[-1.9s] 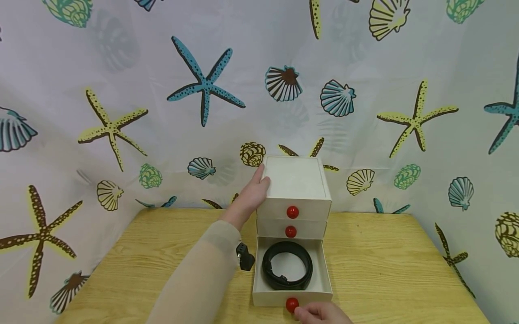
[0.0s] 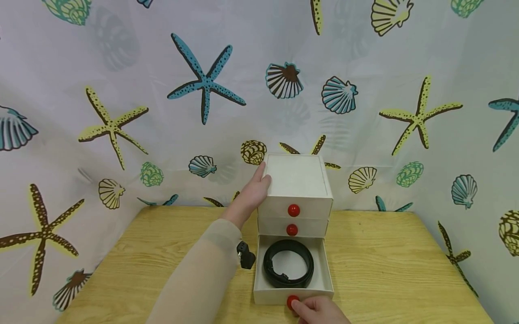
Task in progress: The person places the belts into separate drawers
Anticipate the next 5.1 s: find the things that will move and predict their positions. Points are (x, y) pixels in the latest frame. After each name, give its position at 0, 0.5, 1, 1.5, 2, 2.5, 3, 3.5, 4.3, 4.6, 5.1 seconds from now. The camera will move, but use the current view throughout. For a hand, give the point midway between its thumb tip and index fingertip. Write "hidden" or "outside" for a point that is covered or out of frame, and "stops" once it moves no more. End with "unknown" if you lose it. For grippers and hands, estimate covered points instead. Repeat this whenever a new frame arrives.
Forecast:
white drawer with red knob: (293, 292) (293, 289) (292, 281) (291, 270) (291, 263) (292, 257) (292, 250) (291, 246) stops
right hand: (277, 297) (276, 291) (274, 285) (274, 275) (273, 267) (273, 261) (273, 254) (273, 250) stops

